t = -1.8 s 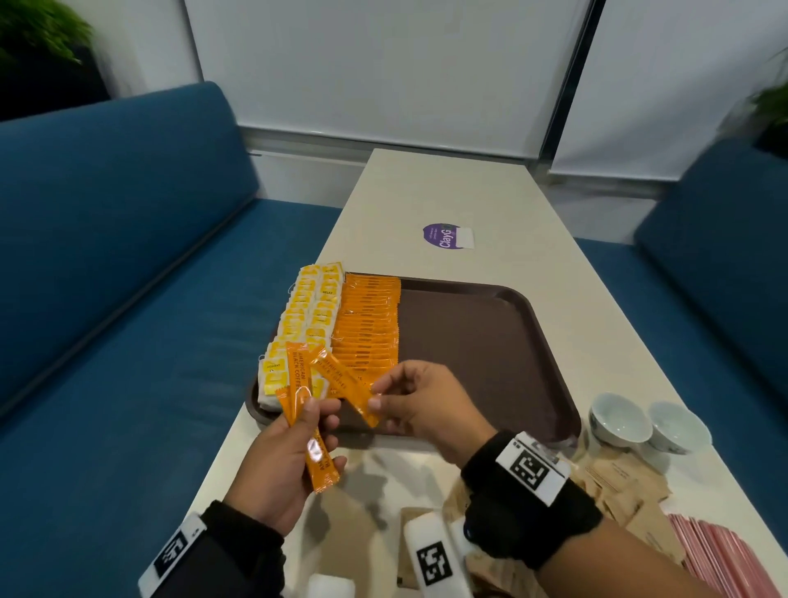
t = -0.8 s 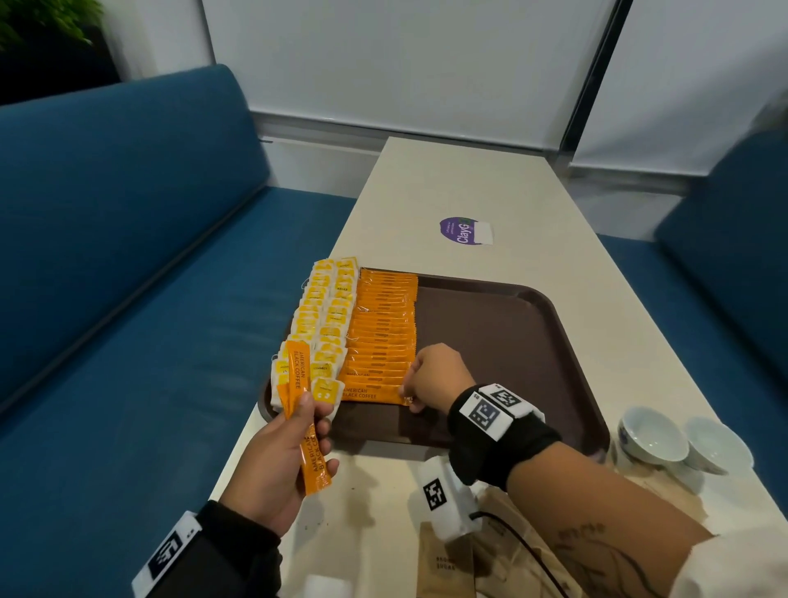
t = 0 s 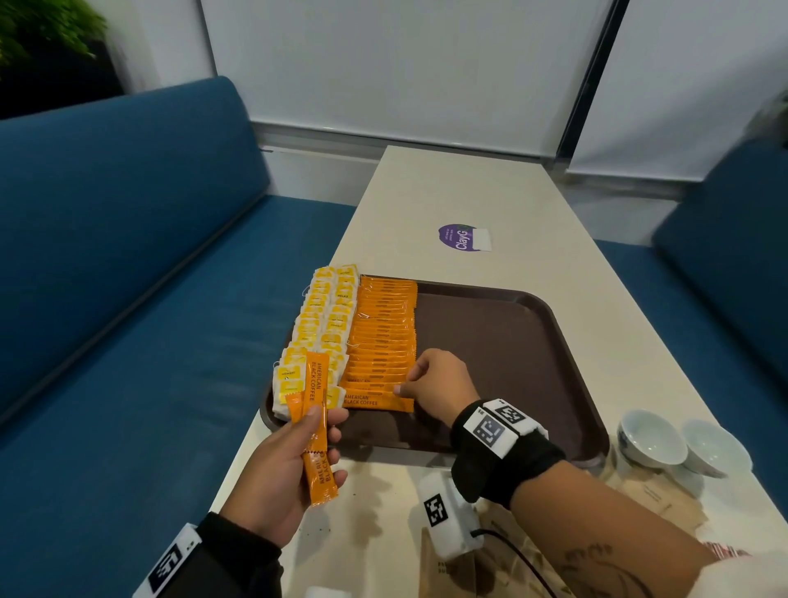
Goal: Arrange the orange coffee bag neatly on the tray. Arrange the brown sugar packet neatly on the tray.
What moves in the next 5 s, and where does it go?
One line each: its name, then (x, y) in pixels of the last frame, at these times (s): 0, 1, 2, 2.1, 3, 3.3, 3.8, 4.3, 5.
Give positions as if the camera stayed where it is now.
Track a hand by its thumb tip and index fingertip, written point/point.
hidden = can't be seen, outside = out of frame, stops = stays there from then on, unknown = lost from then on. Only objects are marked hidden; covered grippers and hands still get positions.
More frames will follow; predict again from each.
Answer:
orange coffee stick: (319, 427) (392, 376) (376, 410) (376, 412) hidden hidden hidden hidden hidden
orange coffee stick: (297, 408) (301, 446) (313, 427) (319, 423) (373, 416) (372, 418) (375, 425) stops
pile of brown sugar packets: (517, 561) (517, 561) (517, 561) (517, 561) (517, 561) (517, 561) (517, 561) (584, 573) (580, 562)
left hand: (319, 402)/(351, 413) (304, 402)/(321, 404) (302, 403)/(302, 399) (307, 404)/(306, 396) (309, 429)/(320, 416) (313, 434)/(320, 416) (373, 454)/(375, 439) (454, 584)/(466, 503) (462, 566)/(453, 541)
right hand: (393, 382)/(409, 377) (404, 385)/(397, 393) (390, 391)/(413, 382) (393, 371)/(413, 374) (402, 402)/(404, 403) (396, 407)/(406, 403) (498, 406)/(508, 393) outside outside

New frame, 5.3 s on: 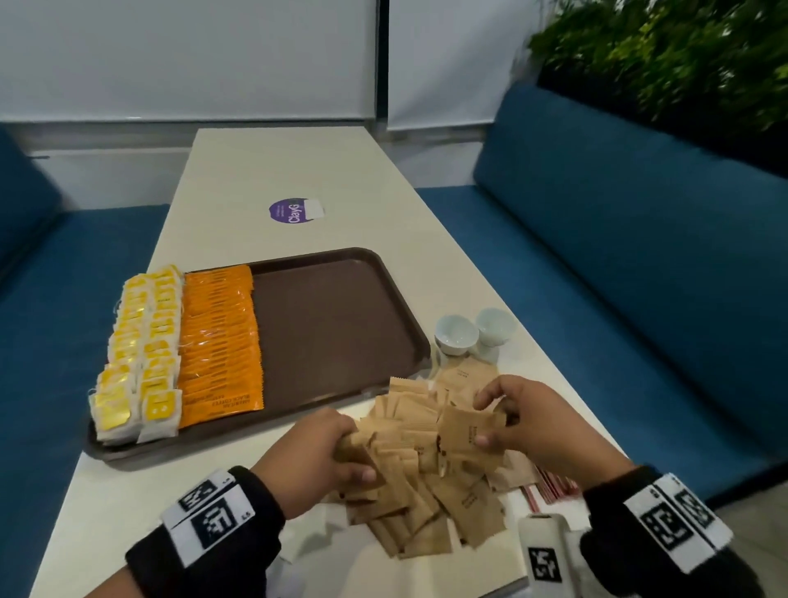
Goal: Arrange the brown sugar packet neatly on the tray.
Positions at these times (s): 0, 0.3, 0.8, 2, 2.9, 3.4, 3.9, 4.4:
pile of brown sugar packets: (421, 466) (432, 458) (430, 462) (371, 466) (381, 469) (377, 471) (376, 466) (388, 455)
left hand: (380, 469)/(367, 451) (412, 468)/(396, 445) (419, 480)/(395, 395) (334, 504)/(328, 409) (360, 482)/(322, 399) (341, 476)/(337, 403) (335, 470)/(342, 407) (338, 461)/(324, 404)
right hand: (471, 442)/(474, 410) (466, 444)/(463, 392) (464, 461)/(443, 385) (384, 478)/(384, 404) (433, 496)/(431, 461) (366, 489)/(376, 418) (341, 510)/(358, 408) (390, 444)/(401, 400)

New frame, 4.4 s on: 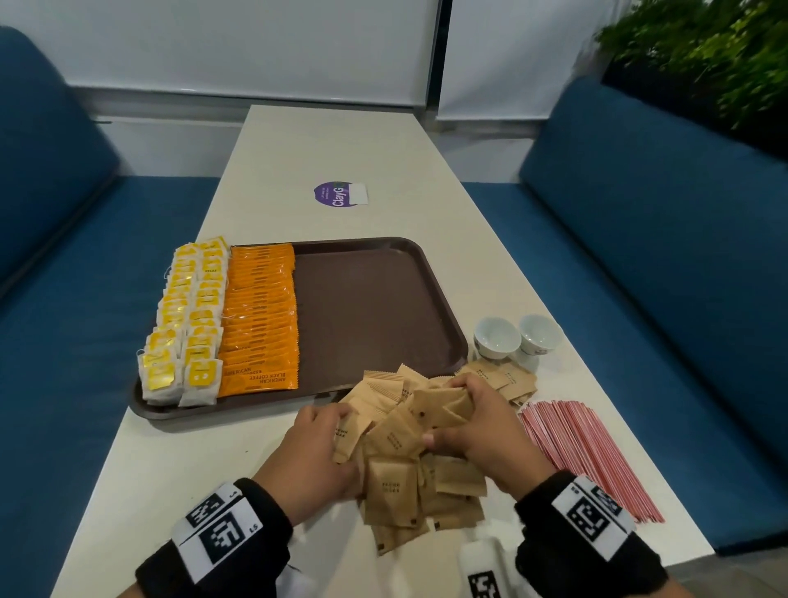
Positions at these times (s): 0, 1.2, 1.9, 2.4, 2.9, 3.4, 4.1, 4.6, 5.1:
pile of brown sugar packets: (409, 450) (400, 436) stops
bunch of brown sugar packets: hidden (349, 391) (332, 420) (265, 391) (250, 355) (253, 365) (277, 363) (262, 360) (250, 369)
brown sugar packet: hidden hidden (333, 381) (340, 230) (312, 248) (306, 247) (292, 230) stops
brown sugar packet: hidden hidden hidden hidden hidden hidden (287, 344) (284, 287) (309, 251)
brown sugar packet: hidden hidden hidden hidden hidden hidden hidden (283, 344) (267, 352)
left hand: (367, 453)/(357, 393) (352, 383)/(343, 355) (324, 388)/(321, 354) (269, 359)/(260, 328) (257, 342)/(247, 328) (265, 340)/(243, 323) (268, 334)/(259, 312) (251, 336)/(236, 314) (239, 346)/(223, 327)
right hand: (421, 444)/(437, 400) (364, 337)/(365, 339) (338, 366)/(347, 378) (352, 229)/(353, 221) (321, 251)/(319, 238) (306, 226)/(323, 227) (301, 338)/(307, 328) (303, 288)/(300, 281) (312, 245)/(317, 237)

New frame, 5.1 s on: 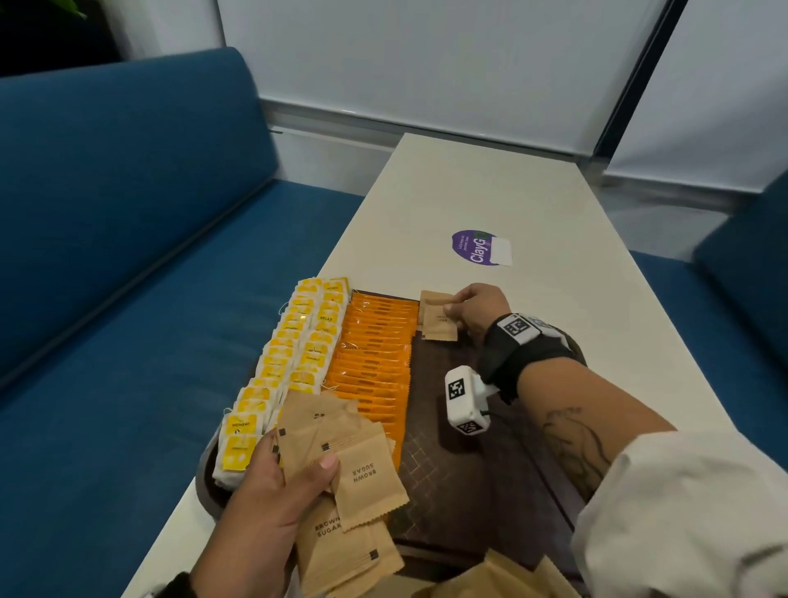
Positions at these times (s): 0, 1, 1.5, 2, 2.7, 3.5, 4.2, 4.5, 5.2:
bunch of brown sugar packets: (339, 491) (354, 498) (356, 500) (329, 502) (333, 499) (338, 497) (359, 508) (349, 507) (336, 515)
brown sugar packet: (367, 478) (387, 493) (455, 369) (441, 332) (433, 328) (429, 329) (429, 329) (429, 329) hidden
brown sugar packet: hidden hidden (378, 475) (348, 472) (352, 469) (359, 474) (469, 354) (445, 334) (433, 332)
brown sugar packet: hidden hidden (364, 557) (337, 550) (339, 546) (346, 553) (371, 562) (362, 556) (349, 564)
left hand: (335, 453)/(322, 415) (353, 459)/(342, 407) (354, 455)/(336, 402) (325, 461)/(310, 418) (344, 453)/(311, 421) (341, 459)/(320, 407) (351, 457)/(348, 415) (342, 456)/(331, 415) (331, 465)/(324, 422)
right hand: (442, 310)/(451, 303) (399, 459)/(422, 456) (471, 374)/(485, 370) (451, 310)/(449, 309) (441, 334)/(453, 323) (393, 377)/(415, 381) (476, 343)/(480, 346) (450, 326)/(459, 326) (442, 306)/(453, 321)

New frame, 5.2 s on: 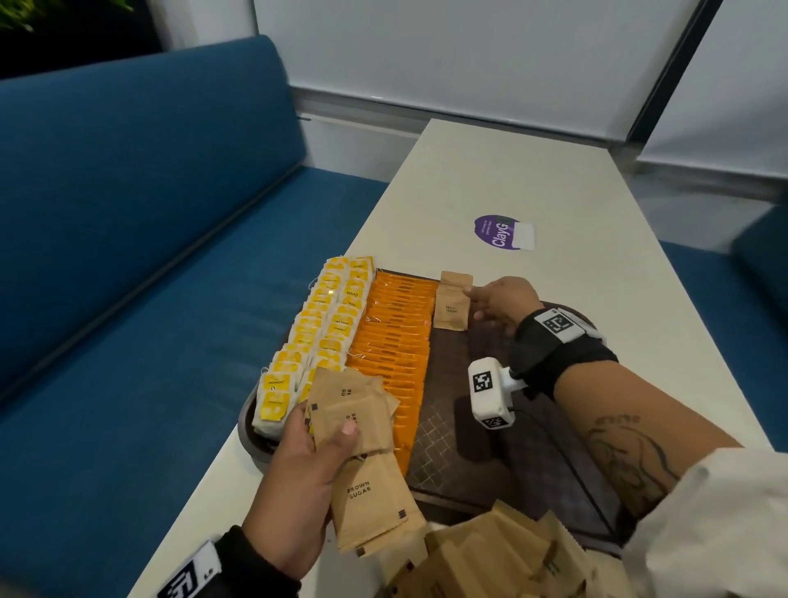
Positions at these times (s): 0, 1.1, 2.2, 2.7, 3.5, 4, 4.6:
bunch of brown sugar packets: (359, 459) (367, 454) (346, 454) (371, 474) (389, 452) (380, 440) (392, 443)
brown sugar packet: (371, 498) (413, 495) (450, 318) (451, 321) (451, 321) hidden hidden
brown sugar packet: hidden hidden (351, 426) (381, 445) (478, 339) (448, 325) (450, 326)
left hand: (356, 416)/(350, 381) (365, 420)/(362, 382) (349, 425)/(338, 385) (378, 435)/(365, 395) (380, 428)/(389, 411) (372, 423)/(376, 405) (387, 423)/(385, 397)
right hand: (461, 286)/(472, 300) (419, 476)/(412, 471) (459, 300)/(472, 317) (383, 460)/(403, 456) (487, 327)/(484, 325) (448, 312)/(458, 306) (436, 327)/(457, 335)

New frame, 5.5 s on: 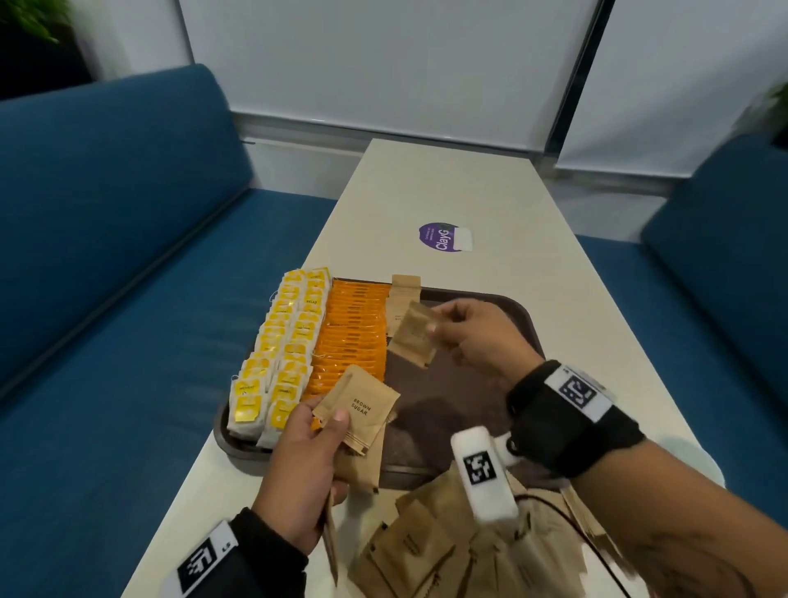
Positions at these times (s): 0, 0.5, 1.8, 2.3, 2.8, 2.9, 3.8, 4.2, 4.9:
bunch of brown sugar packets: (357, 429) (339, 417) (356, 439) (328, 433) (328, 436) (328, 434) (357, 454) (348, 435) (350, 437)
brown sugar packet: (416, 334) (401, 322) (397, 329) hidden hidden hidden hidden hidden hidden
brown sugar packet: (359, 406) (341, 401) (403, 384) (408, 335) (402, 332) (402, 332) (395, 332) hidden hidden
brown sugar packet: hidden hidden (353, 411) (326, 405) (325, 407) (327, 405) (416, 349) (402, 338) (401, 340)
left hand: (344, 405)/(351, 392) (325, 398)/(329, 387) (339, 415)/(350, 402) (310, 409)/(319, 396) (309, 414)/(313, 400) (311, 412)/(317, 398) (349, 451)/(344, 415) (342, 434)/(334, 400) (345, 433)/(332, 399)
right hand: (426, 326)/(424, 319) (401, 311)/(408, 306) (403, 382)/(419, 376) (418, 322)/(414, 315) (405, 318)/(416, 315) (412, 310)/(422, 308) (431, 347)/(426, 340) (412, 330)/(408, 316) (408, 332)/(413, 318)

